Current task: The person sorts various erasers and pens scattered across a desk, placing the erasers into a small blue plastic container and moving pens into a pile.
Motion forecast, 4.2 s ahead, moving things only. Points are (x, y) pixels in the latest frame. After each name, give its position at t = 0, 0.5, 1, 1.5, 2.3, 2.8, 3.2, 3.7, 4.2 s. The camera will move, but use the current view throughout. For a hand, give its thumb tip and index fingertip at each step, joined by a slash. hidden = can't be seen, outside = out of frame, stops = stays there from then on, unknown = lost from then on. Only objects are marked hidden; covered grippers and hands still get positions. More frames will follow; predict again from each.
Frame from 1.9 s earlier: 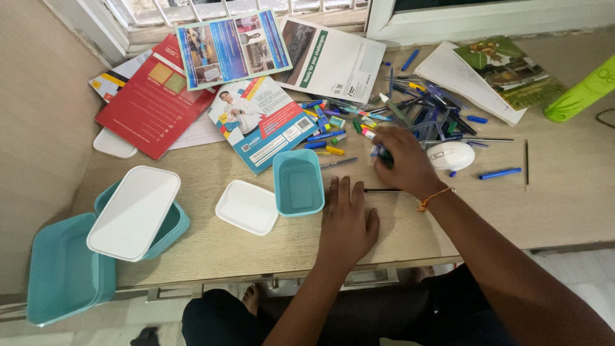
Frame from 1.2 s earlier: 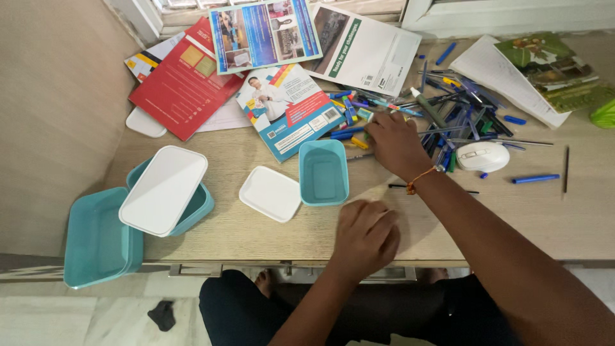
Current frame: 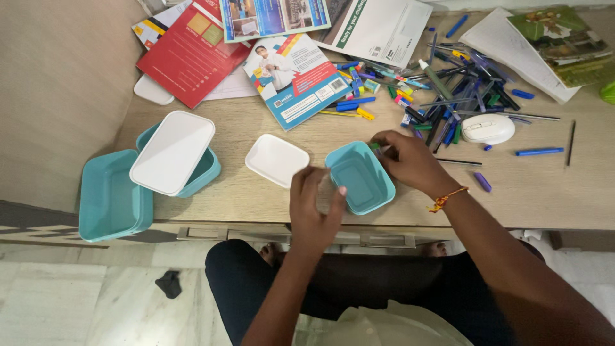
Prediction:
green eraser in a sleeve: (376, 148) (368, 137) (344, 180) hidden hidden (337, 177) stops
blue eraser in a sleeve: (406, 119) (406, 119) (406, 119) (406, 119) (406, 119) (406, 121) (406, 121) (404, 126) (375, 121)
left hand: (342, 188)/(329, 169) (328, 168)/(326, 156) (329, 166)/(331, 153) (330, 165)/(332, 152) (330, 165)/(331, 154) (322, 162)/(322, 151) (322, 160)/(323, 152) (324, 161)/(326, 158) (328, 162)/(329, 158)
right hand: (379, 157)/(375, 142) (366, 151)/(362, 125) (354, 186)/(344, 179) (346, 182)/(347, 178) (348, 186)/(342, 180) (398, 116)/(405, 108) (404, 132)/(408, 114) (401, 134)/(406, 125) (372, 136)/(378, 115)

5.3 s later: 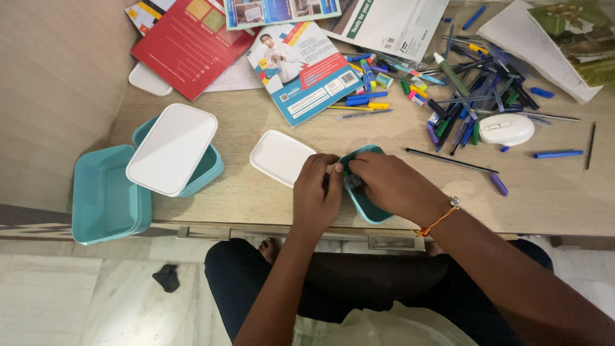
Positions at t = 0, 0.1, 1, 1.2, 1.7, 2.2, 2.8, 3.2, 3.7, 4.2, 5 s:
blue eraser in a sleeve: (433, 119) (433, 119) (433, 119) (433, 119) (433, 119) (433, 117) (432, 114) (425, 122) (426, 121) (367, 179) (363, 183)
lilac pen cap: (432, 134) (432, 134) (432, 134) (432, 134) (432, 134) (430, 134) (428, 135) (427, 137) (426, 140) stops
right hand: (365, 187)/(356, 177) (366, 187)/(357, 177) (364, 190)/(354, 175) (366, 188)/(354, 175) (366, 189)/(355, 177) (379, 153)/(383, 144) (425, 126)/(433, 117) (420, 129)/(422, 118) (416, 127)/(422, 113) (369, 193)/(361, 169) (375, 186)/(362, 177)

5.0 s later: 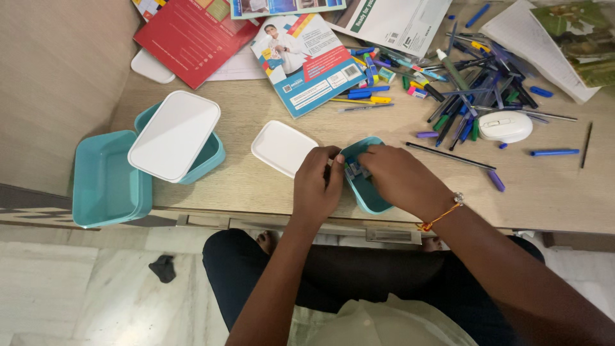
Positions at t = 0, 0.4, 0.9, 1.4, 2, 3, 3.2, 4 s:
pink eraser in a sleeve: (417, 92) (417, 92) (417, 92) (417, 92) (419, 91) (410, 107) (396, 116) (372, 166)
right hand: (376, 175)/(363, 165) (371, 172)/(360, 167) (366, 178)/(357, 166) (366, 176)/(355, 166) (410, 101)/(418, 91) (403, 103)/(404, 97) (397, 109)/(390, 104) (380, 170)/(375, 162)

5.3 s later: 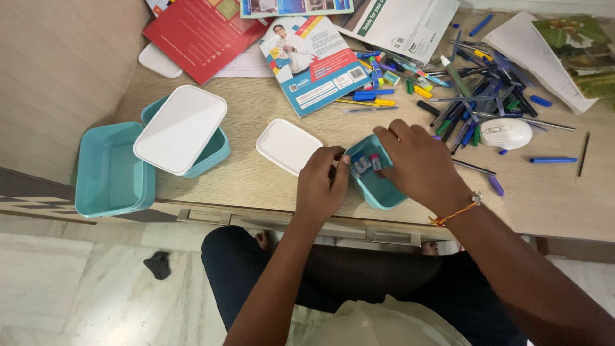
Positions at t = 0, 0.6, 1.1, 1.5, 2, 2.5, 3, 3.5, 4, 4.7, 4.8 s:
right hand: (381, 176)/(378, 136) (383, 176)/(380, 134) (385, 167)/(375, 130) (382, 166)/(373, 131) (381, 173)/(372, 129) (374, 175)/(357, 127) (376, 175)/(362, 127) (379, 159)/(390, 99) (396, 87)/(398, 80) (376, 92)/(377, 77) (381, 95)/(383, 83)

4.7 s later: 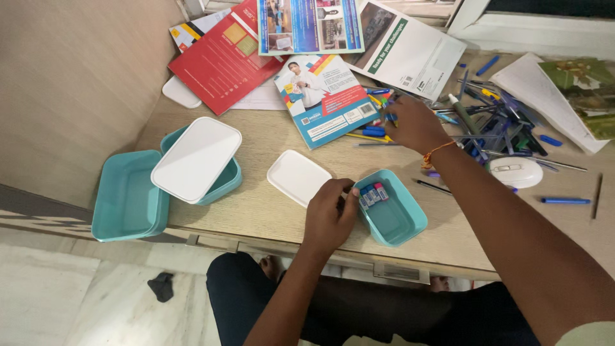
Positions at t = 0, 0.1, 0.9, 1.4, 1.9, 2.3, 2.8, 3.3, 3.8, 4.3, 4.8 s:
yellow eraser in a sleeve: hidden hidden (425, 132) (401, 191) (379, 217) stops
blue eraser in a sleeve: hidden hidden (409, 145) (409, 145) (409, 145) (409, 145) (409, 145) (409, 144) (416, 140) (423, 134) (403, 195)
blue pen: (375, 129) (377, 130) (388, 140) stops
left hand: (357, 190)/(353, 184) (357, 190)/(353, 185) (355, 191)/(352, 186) (356, 192)/(352, 189) (358, 190)/(355, 187) (359, 190)/(357, 188) (351, 188)/(348, 183) (415, 149)/(414, 140) (405, 147)/(407, 139) (431, 143)/(430, 132) (402, 202)/(398, 199)
right hand: (385, 128)/(386, 114) (390, 131)/(392, 120) (422, 136)/(423, 133) (401, 198)/(396, 174) (386, 224)/(371, 209) (384, 229)/(374, 215) (381, 213)/(385, 200) (433, 200)/(439, 183) (447, 208)/(452, 196) (448, 209)/(453, 194) (400, 226)/(405, 190)

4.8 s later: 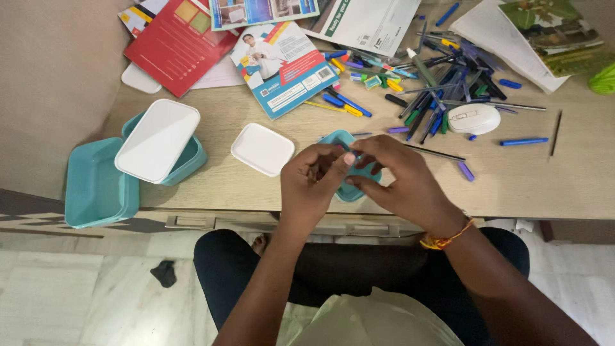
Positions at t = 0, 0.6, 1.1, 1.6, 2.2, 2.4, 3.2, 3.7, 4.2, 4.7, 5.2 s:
blue eraser in a sleeve: (350, 152) (338, 168) (339, 174) stops
green eraser in a sleeve: hidden hidden hidden hidden hidden hidden hidden hidden hidden (372, 145) (351, 162)
left hand: (349, 158)/(347, 157) (328, 174)/(324, 164) (329, 181)/(324, 168) (329, 181)/(326, 174) (328, 177)/(323, 169) (334, 166)/(330, 160) (359, 75)/(366, 65) (349, 86)/(351, 78) (362, 75)/(374, 62) (378, 150)/(371, 138) (344, 163)/(346, 155)
right hand: (351, 183)/(350, 147) (347, 181)/(339, 166) (346, 181)/(344, 175) (347, 179)/(342, 173) (338, 167)/(341, 161) (348, 160)/(352, 154) (404, 158)/(407, 156) (413, 162)/(415, 159) (409, 162)/(412, 158) (382, 161)/(380, 138) (356, 175)/(351, 152)

